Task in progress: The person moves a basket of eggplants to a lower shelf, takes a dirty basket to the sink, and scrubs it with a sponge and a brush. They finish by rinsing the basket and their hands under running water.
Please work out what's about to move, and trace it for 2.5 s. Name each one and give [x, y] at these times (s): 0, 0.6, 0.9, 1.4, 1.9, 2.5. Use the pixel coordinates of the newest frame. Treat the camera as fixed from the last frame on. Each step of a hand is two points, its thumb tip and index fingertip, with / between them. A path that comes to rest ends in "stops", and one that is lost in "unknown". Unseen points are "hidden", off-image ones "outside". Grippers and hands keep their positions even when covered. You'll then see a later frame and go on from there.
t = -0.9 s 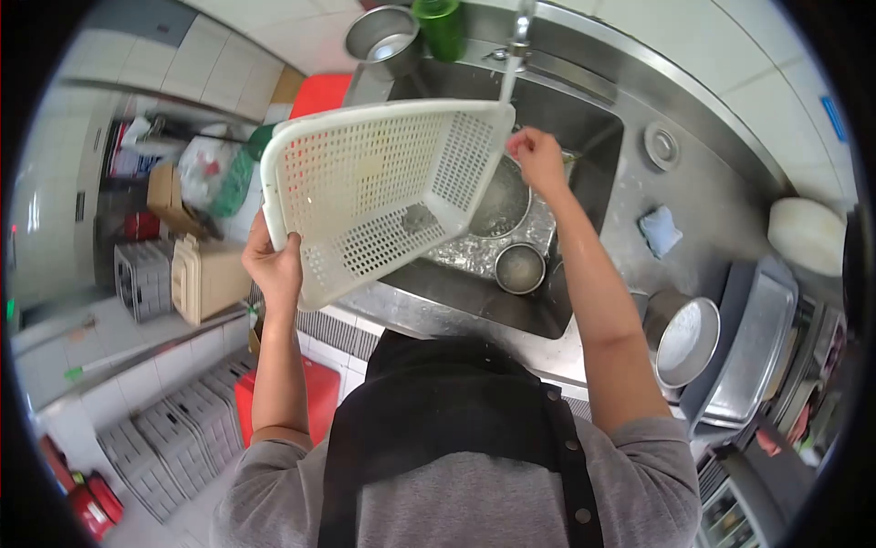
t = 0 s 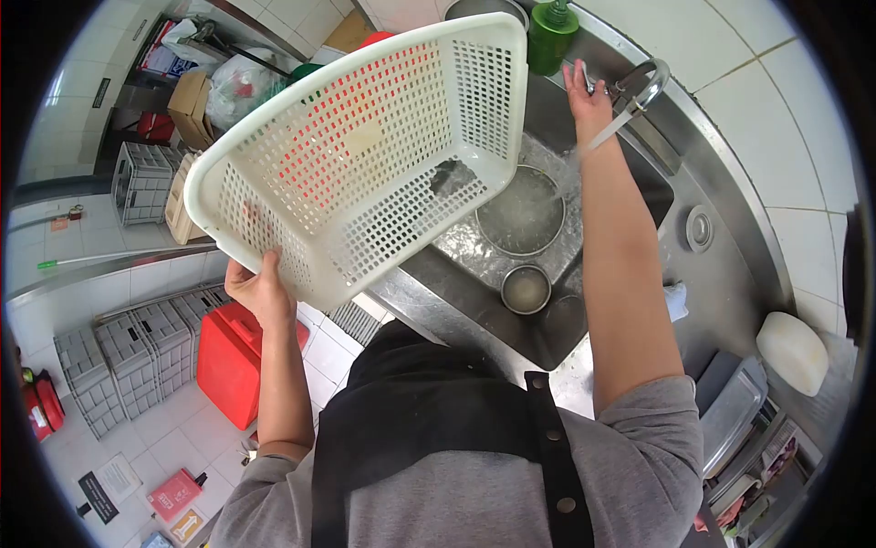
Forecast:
white perforated plastic basket: [367, 158] [397, 119] [438, 249] [447, 267] [473, 324] outside
chrome faucet lever: [593, 85] [596, 97] [597, 104] [600, 121] [600, 121] hidden
left hand: [273, 249]/[258, 227] [196, 189]/[189, 188] [296, 194]/[296, 195] [286, 215]/[291, 210] [317, 274]/[321, 271] outside
right hand: [601, 83]/[588, 76] [579, 293]/[574, 284] [585, 358]/[587, 341] [508, 401]/[541, 414] [411, 451]/[416, 449] [450, 487]/[451, 485]

